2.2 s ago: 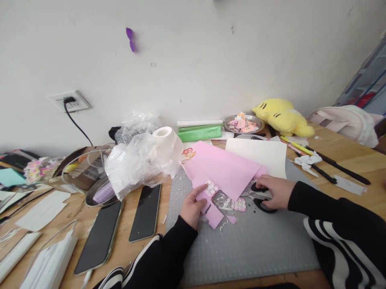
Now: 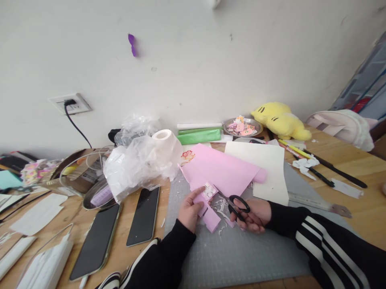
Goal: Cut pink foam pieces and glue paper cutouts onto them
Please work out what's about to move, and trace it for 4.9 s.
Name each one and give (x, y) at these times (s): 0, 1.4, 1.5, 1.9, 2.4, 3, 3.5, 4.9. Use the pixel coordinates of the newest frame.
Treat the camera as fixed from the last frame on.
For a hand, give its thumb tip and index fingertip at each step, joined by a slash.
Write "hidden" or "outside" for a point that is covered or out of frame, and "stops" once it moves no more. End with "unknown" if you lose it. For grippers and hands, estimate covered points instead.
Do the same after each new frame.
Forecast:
black-handled scissors: (232, 203) (233, 203) (233, 203) (234, 203) (233, 201) (228, 199) (227, 200) (241, 208)
right hand: (231, 196)/(233, 221) (229, 203)/(238, 216) (229, 202)/(238, 215) (232, 199)/(241, 220) (231, 197)/(238, 218) (228, 196)/(228, 215) (227, 198)/(227, 213) (249, 214)/(242, 225)

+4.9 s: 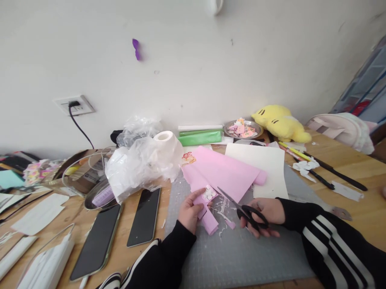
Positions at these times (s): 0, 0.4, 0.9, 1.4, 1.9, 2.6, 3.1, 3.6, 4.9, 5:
black-handled scissors: (241, 210) (233, 175) (226, 173) (227, 174) (228, 174) (223, 178) (222, 178) (222, 178) (234, 192) (233, 191)
right hand: (250, 215)/(243, 226) (231, 190)/(229, 176) (233, 176)/(226, 167) (237, 174)/(227, 169) (239, 176)/(227, 169) (235, 178)/(223, 171) (231, 178)/(221, 171) (231, 178)/(222, 171) (228, 187)/(246, 203) (227, 187)/(244, 204)

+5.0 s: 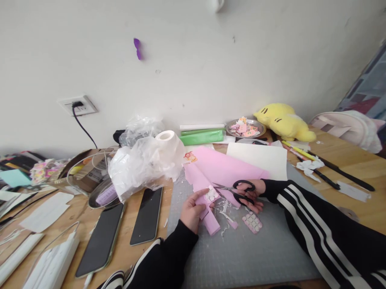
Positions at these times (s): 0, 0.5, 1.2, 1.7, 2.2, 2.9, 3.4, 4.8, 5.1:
black-handled scissors: (235, 191) (230, 193) (228, 196) (228, 195) (233, 192) (242, 192) (230, 172) (224, 179) (223, 179)
right hand: (229, 187)/(246, 204) (225, 188)/(236, 207) (228, 193)/(234, 206) (230, 194)/(234, 206) (232, 189)/(240, 202) (238, 164)/(235, 181) (241, 158)/(239, 170) (233, 161)/(232, 173) (233, 161)/(233, 174)

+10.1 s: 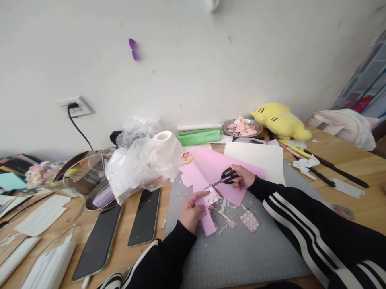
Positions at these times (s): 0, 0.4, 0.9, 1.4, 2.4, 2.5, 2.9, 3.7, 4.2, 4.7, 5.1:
black-handled scissors: (222, 180) (222, 179) (224, 178) (225, 178) (223, 170) (223, 172) (225, 175) (222, 166) (218, 174) stops
left hand: (207, 207)/(208, 193) (207, 207)/(207, 194) (208, 206)/(208, 195) (210, 208)/(210, 196) (208, 206)/(208, 192) (208, 206)/(208, 192) (209, 207)/(210, 194) (208, 206)/(209, 193) (208, 206)/(209, 193) (209, 207)/(209, 195) (209, 205)/(195, 183)
right hand: (228, 165)/(226, 174) (229, 165)/(229, 174) (230, 164)/(229, 172) (232, 160)/(230, 170) (235, 162)/(229, 171) (234, 162)/(228, 172) (236, 157)/(226, 167) (227, 168)/(227, 171) (216, 208)/(220, 185) (215, 204)/(221, 185) (215, 202)/(220, 184)

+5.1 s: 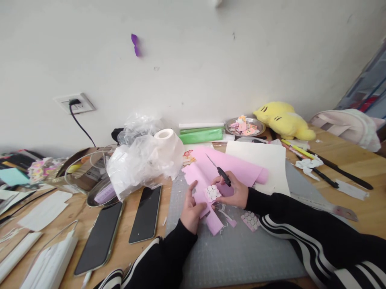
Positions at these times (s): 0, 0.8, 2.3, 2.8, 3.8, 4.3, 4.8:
black-handled scissors: (220, 172) (219, 177) (215, 178) (218, 174) (217, 175) (217, 171) (221, 168)
left hand: (210, 204)/(196, 182) (211, 195)/(209, 186) (211, 199)/(207, 191) stops
right hand: (216, 201)/(221, 183) (216, 204)/(218, 187) (215, 207)/(213, 188) (217, 195)/(221, 184) (217, 196)/(220, 185) (221, 179)/(222, 180) (232, 164)/(226, 174)

